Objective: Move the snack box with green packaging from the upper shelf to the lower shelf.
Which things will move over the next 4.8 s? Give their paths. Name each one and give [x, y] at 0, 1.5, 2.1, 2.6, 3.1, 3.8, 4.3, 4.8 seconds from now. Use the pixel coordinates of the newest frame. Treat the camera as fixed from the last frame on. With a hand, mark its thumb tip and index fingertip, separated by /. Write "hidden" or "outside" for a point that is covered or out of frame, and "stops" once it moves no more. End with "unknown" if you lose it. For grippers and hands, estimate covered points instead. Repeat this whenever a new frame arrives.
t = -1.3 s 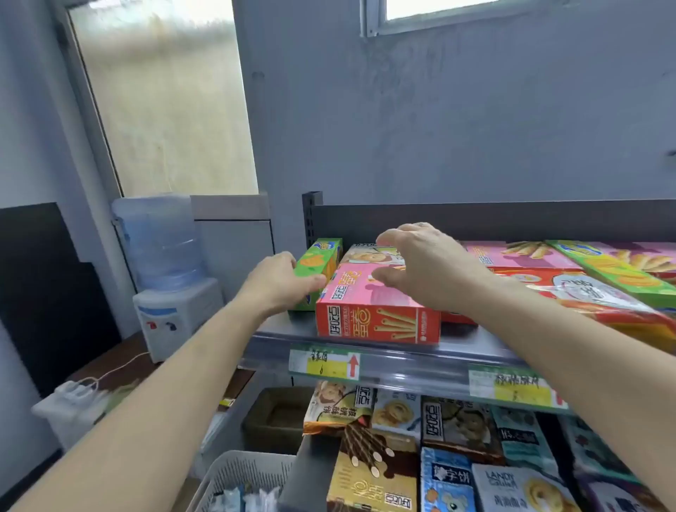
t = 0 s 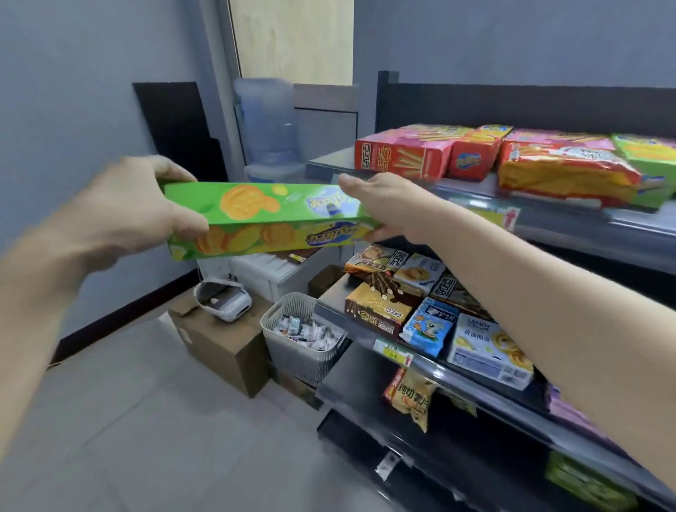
green Zecheese snack box: [272, 219] [355, 246] [366, 246] [392, 256] [398, 256] [391, 260] [384, 254] [399, 261]
left hand: [213, 230]/[209, 186] [329, 240]/[328, 227] [340, 239]/[339, 227] [363, 244]/[360, 235] [368, 248]/[368, 241] [372, 257]/[363, 243] [366, 251]/[356, 239] [385, 257]/[373, 244]
right hand: [338, 176]/[351, 200] [384, 257]/[390, 261] [393, 256]/[402, 262] [418, 267]/[428, 276] [429, 270]/[441, 273] [417, 270]/[431, 275] [411, 265]/[417, 270] [425, 262]/[428, 275]

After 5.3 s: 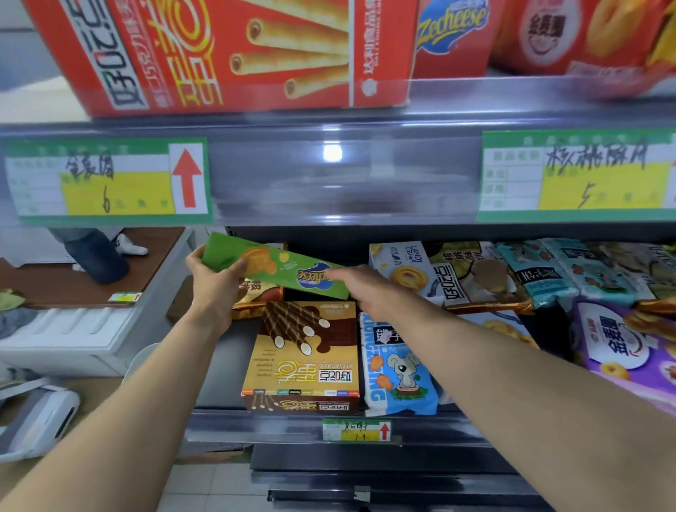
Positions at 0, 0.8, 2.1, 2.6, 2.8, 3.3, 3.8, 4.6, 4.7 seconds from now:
green Zecheese snack box: [277, 267] [324, 261] [363, 287] [353, 287] [344, 289] stops
white Landy Castler cookie box: [404, 268] [435, 263] [455, 250] [430, 252] [430, 254] [425, 247] [423, 244] [509, 248] [523, 248]
orange and cream walnut cookie pack: [257, 292] [225, 280] [238, 279] stops
left hand: [246, 261]/[217, 249] [292, 258]/[264, 253] [295, 287]/[291, 286] [291, 282]/[292, 284] [284, 288]/[275, 285] [376, 267]/[385, 264] [389, 263]/[389, 258] [468, 288]/[467, 265] [481, 290]/[480, 264]
right hand: [320, 270]/[336, 274] [379, 260]/[395, 256] [437, 275]/[439, 263] [417, 277]/[420, 278] [405, 276]/[408, 272] [459, 266]/[458, 257] [449, 247]/[467, 212] [520, 263]/[504, 252] [520, 264]/[504, 251]

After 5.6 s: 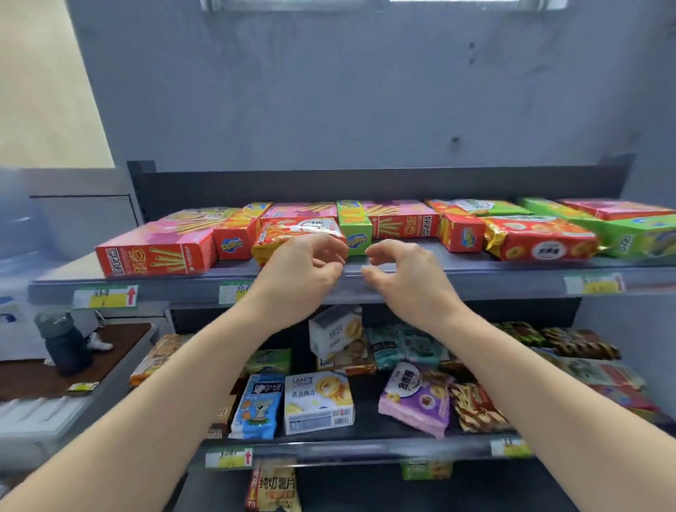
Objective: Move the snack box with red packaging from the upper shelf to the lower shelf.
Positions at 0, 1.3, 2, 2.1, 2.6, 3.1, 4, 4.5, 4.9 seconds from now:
green Zecheese snack box: [354, 225] [365, 200] [331, 259] [311, 282] [267, 391] [233, 347] [244, 348] [249, 348] [249, 348]
left hand: [343, 259]/[354, 248] [381, 190]/[339, 190] [302, 292]/[274, 239] [252, 328]/[241, 266] [201, 434]/[177, 391] [189, 363]/[191, 348] [206, 350]/[196, 339] [218, 348]/[215, 337] [269, 310]/[269, 296]
right hand: [361, 261]/[362, 242] [412, 226]/[411, 221] [396, 216]/[386, 224] [381, 243]/[379, 244] [322, 385]/[329, 367] [268, 347]/[280, 337] [268, 349]/[279, 344] [255, 349]/[268, 335] [287, 304]/[289, 287]

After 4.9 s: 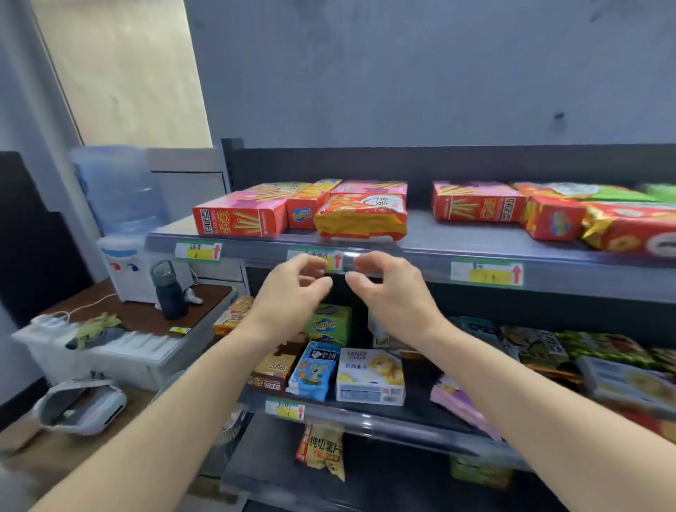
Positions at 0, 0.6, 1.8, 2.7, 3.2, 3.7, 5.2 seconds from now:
red Zecheese snack box: [312, 203] [312, 203] [314, 155] [249, 328] [269, 333] [254, 334] [288, 343]
blue koala biscuit pack: [315, 371] [315, 371] [315, 371] [315, 371] [315, 371] [315, 371] [362, 354]
white Landy Castler cookie box: [371, 376] [371, 376] [371, 376] [371, 376] [371, 376] [371, 376] [428, 375]
left hand: [329, 273]/[330, 261] [314, 191]/[302, 183] [306, 163]/[281, 166] [155, 358]/[161, 313] [207, 327]/[202, 312] [208, 322]/[209, 309] [248, 333]/[244, 321]
right hand: [347, 269]/[350, 255] [362, 180]/[369, 166] [348, 170]/[363, 157] [311, 313]/[324, 309] [298, 332]/[321, 330] [274, 333]/[293, 336] [308, 331]/[326, 339]

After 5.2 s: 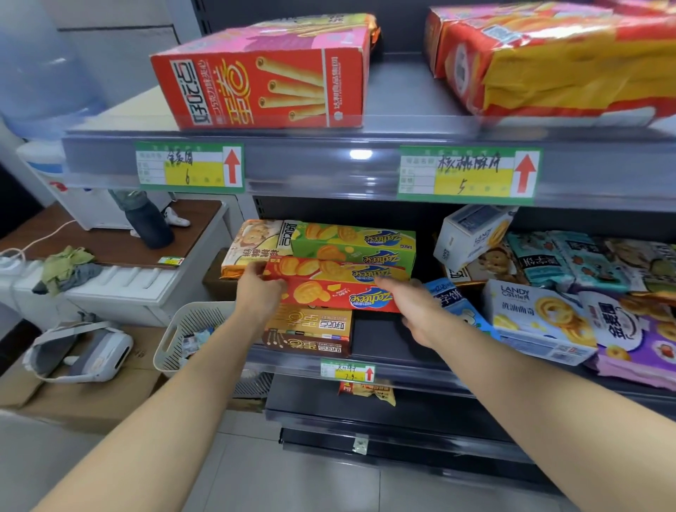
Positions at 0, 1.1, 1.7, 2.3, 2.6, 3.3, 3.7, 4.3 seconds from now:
red Zecheese snack box: [333, 285] [306, 293] [385, 280] [408, 320] [366, 294] [321, 283] [348, 284] [363, 284]
brown and gold chocolate egg roll box: [309, 328] [309, 328] [393, 328] [423, 371] [404, 363] [389, 359] [390, 360] [399, 356]
blue koala biscuit pack: [456, 304] [463, 322] stops
left hand: [285, 283]/[273, 265] [270, 301]/[236, 270] [346, 294]/[305, 263] [368, 349]/[336, 321] [326, 324]/[292, 291] [277, 295]/[259, 271] [308, 294]/[292, 273] [346, 294]/[347, 277]
right hand: [372, 275]/[390, 279] [337, 283]/[360, 291] [430, 267]/[470, 267] [441, 302]/[477, 292] [407, 284]/[447, 270] [361, 291]/[391, 277] [384, 295]/[398, 278] [399, 281]/[397, 268]

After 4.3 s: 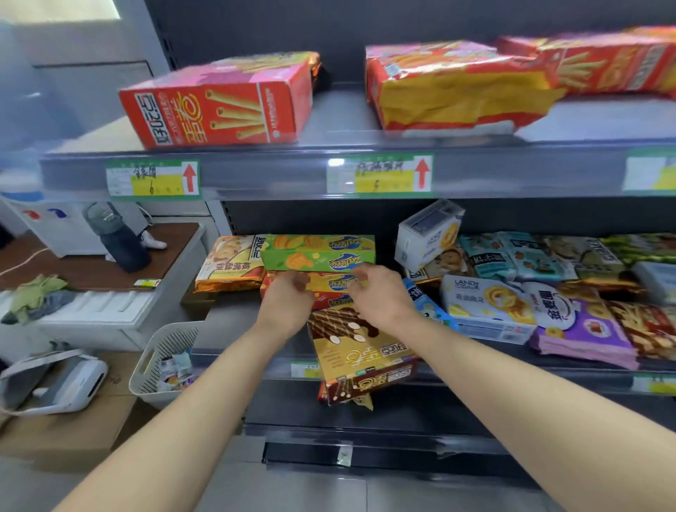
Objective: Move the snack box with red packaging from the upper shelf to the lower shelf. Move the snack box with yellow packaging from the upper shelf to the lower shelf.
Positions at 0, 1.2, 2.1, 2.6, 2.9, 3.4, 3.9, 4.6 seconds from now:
yellow and green Zecheese snack box: hidden outside outside outside hidden hidden [452, 346] [321, 267]
left hand: [305, 292]/[307, 278] outside outside outside outside outside [342, 350]/[290, 326] [266, 275]/[268, 261]
right hand: [350, 277]/[351, 267] outside outside outside outside outside [507, 309]/[496, 285] [375, 268]/[381, 256]

